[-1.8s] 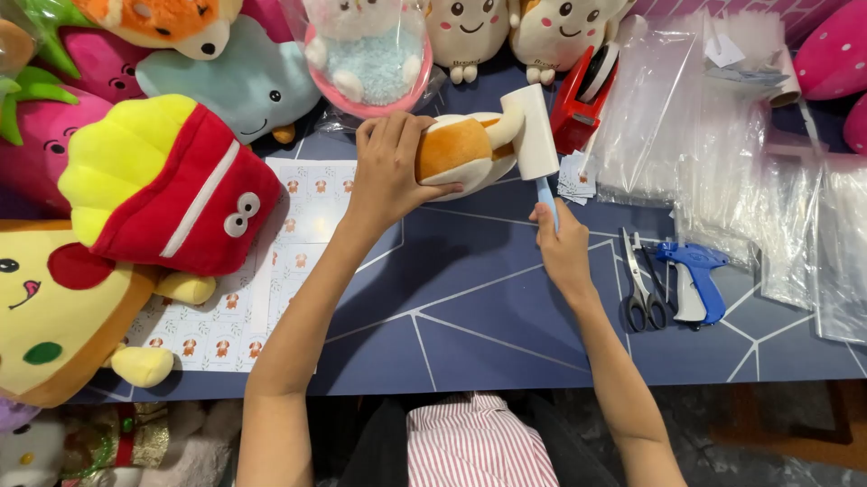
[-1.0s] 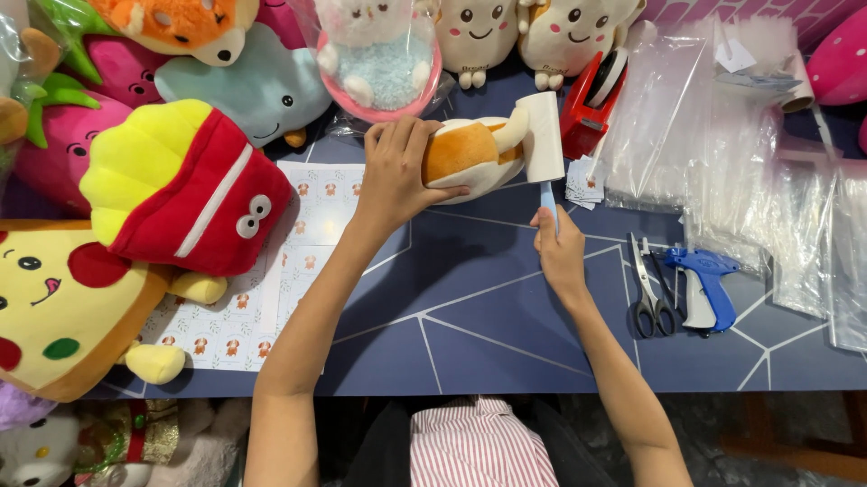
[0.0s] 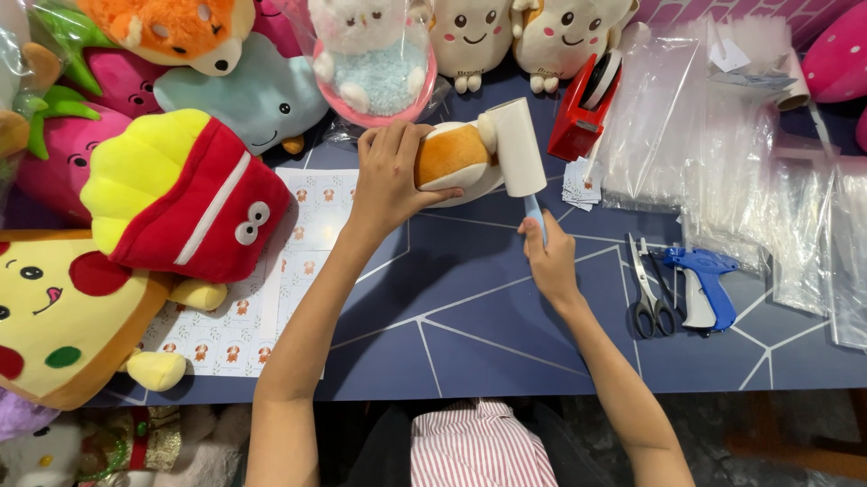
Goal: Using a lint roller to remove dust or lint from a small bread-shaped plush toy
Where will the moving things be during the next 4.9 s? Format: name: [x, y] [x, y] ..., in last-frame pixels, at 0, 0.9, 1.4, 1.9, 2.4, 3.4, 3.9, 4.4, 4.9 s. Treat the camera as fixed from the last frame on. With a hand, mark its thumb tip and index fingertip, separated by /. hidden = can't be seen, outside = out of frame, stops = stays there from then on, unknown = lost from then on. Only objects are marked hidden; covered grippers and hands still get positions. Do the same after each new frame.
lint roller with blue handle: [522, 161] [525, 161] [538, 154] [537, 155] [526, 160] [540, 154] [533, 142] [524, 137] [533, 138]
right hand: [530, 216]/[522, 236] [533, 214]/[524, 237] [546, 207]/[537, 234] [544, 208]/[534, 235] [539, 210]/[531, 240] [553, 202]/[546, 233] [550, 194]/[545, 226] [543, 187]/[540, 220] [545, 189]/[543, 219]

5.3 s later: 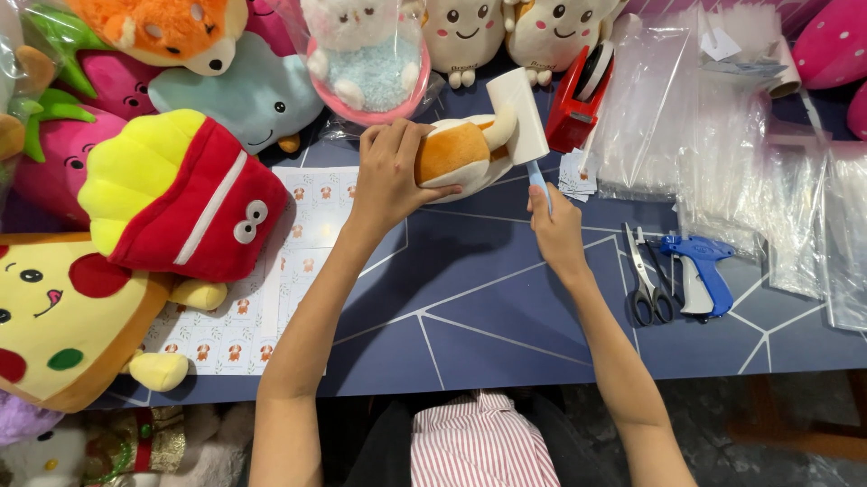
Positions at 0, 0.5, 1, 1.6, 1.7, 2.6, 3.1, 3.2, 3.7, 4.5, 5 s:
bread-shaped plush toy: [458, 157] [462, 155] [452, 156] [464, 153] [457, 153] [452, 166] [445, 169] [448, 162] [462, 155] stops
lint roller with blue handle: [523, 131] [535, 131] [530, 138] [541, 128] [528, 132] [512, 141] [516, 145] [521, 141] [526, 135] [532, 136] [511, 144]
left hand: [459, 188]/[432, 132] [464, 175]/[433, 134] [440, 183]/[415, 119] [450, 171]/[424, 130] [445, 175]/[419, 127] [451, 199]/[436, 118] [450, 196]/[450, 150] [454, 191]/[452, 145] [461, 182]/[444, 138] [449, 185]/[433, 128] [449, 197]/[444, 115]
right hand: [536, 185]/[532, 215] [543, 182]/[537, 211] [540, 187]/[533, 215] [547, 187]/[538, 215] [536, 190]/[530, 217] [525, 194]/[521, 223] [535, 197]/[537, 226] [539, 194]/[539, 224] [533, 194]/[525, 220] [538, 191]/[528, 217] [519, 203]/[513, 226]

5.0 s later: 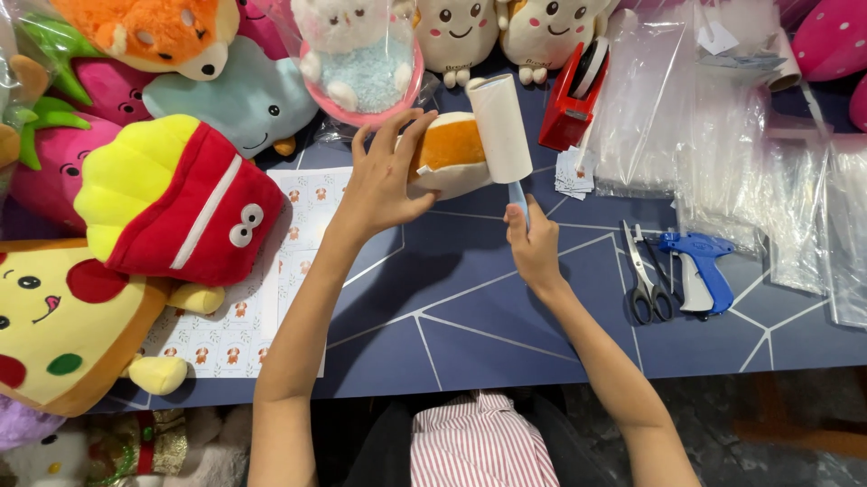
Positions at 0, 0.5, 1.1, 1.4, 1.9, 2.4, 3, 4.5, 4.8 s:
lint roller with blue handle: [504, 143] [507, 144] [508, 132] [500, 113] [468, 155] [499, 112] [474, 149] [470, 148] [484, 136]
left hand: [441, 197]/[434, 115] [437, 179]/[420, 129] [435, 178]/[419, 127] [429, 178]/[414, 125] [423, 173]/[406, 120] [428, 175]/[412, 123] [427, 175]/[411, 123] [428, 165]/[400, 118] [430, 163]/[399, 119]
right hand: [513, 203]/[508, 226] [520, 201]/[519, 213] [531, 188]/[549, 215] [531, 164]/[555, 182] [506, 188]/[525, 204] [524, 161]/[541, 196] [506, 195]/[526, 225] [497, 198]/[511, 221] [507, 189]/[511, 217]

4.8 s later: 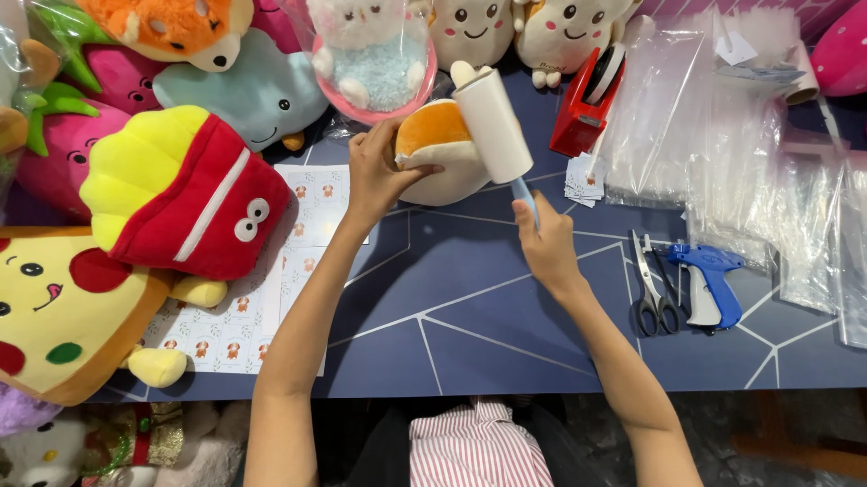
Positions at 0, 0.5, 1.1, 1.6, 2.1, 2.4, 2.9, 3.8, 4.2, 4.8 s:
bread-shaped plush toy: [447, 152] [443, 149] [441, 149] [440, 150] [443, 149] [444, 148] [442, 146] [440, 144] [441, 144] [434, 177]
lint roller with blue handle: [499, 142] [499, 140] [502, 142] [504, 140] [514, 136] [473, 157] [478, 154] [475, 162] [473, 160] [509, 160]
left hand: [443, 167]/[414, 121] [439, 161]/[410, 118] [435, 166]/[404, 121] [434, 162]/[404, 120] [435, 162]/[404, 122] [434, 161]/[402, 122] [431, 158]/[399, 121] [427, 158]/[396, 119] [429, 157]/[396, 117] [436, 150]/[412, 121]
right hand: [519, 198]/[522, 226] [518, 198]/[525, 223] [521, 194]/[529, 224] [520, 195]/[526, 221] [524, 192]/[525, 215] [497, 209]/[505, 226] [502, 209]/[507, 218] [502, 211]/[508, 230] [500, 211]/[507, 227] [530, 215]/[532, 235]

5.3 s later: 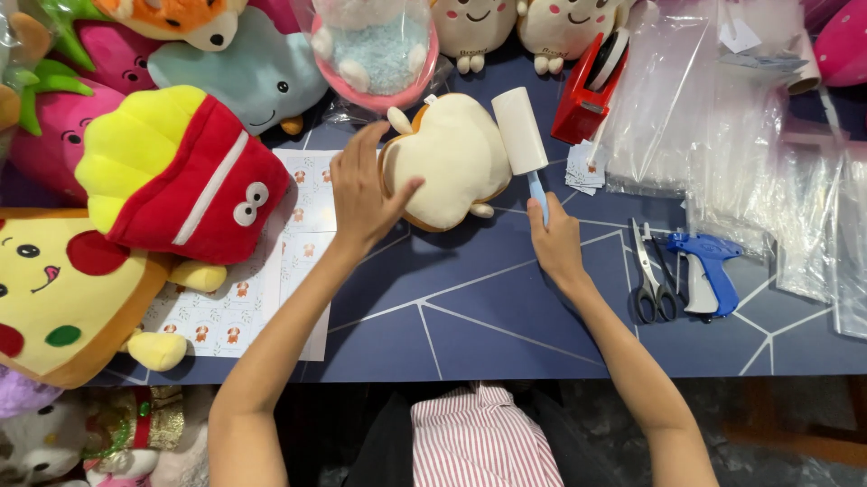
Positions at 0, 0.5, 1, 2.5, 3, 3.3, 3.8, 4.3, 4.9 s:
bread-shaped plush toy: [444, 161] [442, 157] [449, 154] [462, 148] [462, 145] [463, 144] [468, 145] [462, 145] [463, 138]
lint roller with blue handle: [523, 143] [504, 153] [519, 150] [530, 156] [495, 174] [541, 151] [540, 150] [531, 155] [479, 187]
left hand: [426, 177]/[388, 126] [456, 218]/[387, 146] [453, 217]/[396, 143] [457, 199]/[408, 128] [450, 190]/[398, 126] [454, 191]/[397, 124] [460, 200]/[408, 127] [451, 200]/[409, 135] [446, 197]/[418, 141]
right hand: [538, 197]/[537, 220] [516, 209]/[528, 212] [526, 206]/[529, 219] [534, 212]/[543, 216] [510, 227]/[525, 227] [543, 209]/[546, 216] [549, 204]/[550, 222] [543, 207]/[539, 227] [508, 224]/[523, 234]

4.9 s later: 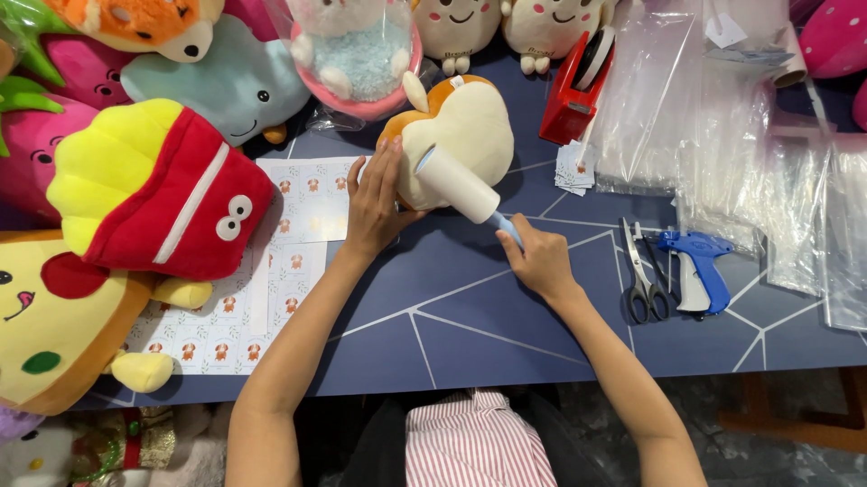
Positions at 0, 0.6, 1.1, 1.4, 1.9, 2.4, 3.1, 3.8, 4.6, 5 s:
lint roller with blue handle: [467, 192] [523, 147] [538, 137] [528, 139] [532, 141] [521, 144] [524, 139] [523, 145] [454, 196] [482, 175]
left hand: [434, 203]/[401, 148] [436, 200]/[406, 150] [437, 203]/[420, 158] [438, 203]/[423, 159] [439, 202]/[423, 161] [435, 200]/[412, 150] [437, 207]/[391, 138] [438, 211]/[381, 133] [427, 198]/[375, 132] [430, 198]/[381, 138]
right hand: [498, 228]/[514, 237] [536, 202]/[535, 221] [548, 192]/[549, 217] [541, 196]/[549, 218] [542, 198]/[546, 222] [528, 200]/[527, 223] [529, 190]/[527, 212] [529, 200]/[533, 218] [486, 233]/[506, 235] [499, 221]/[515, 229]

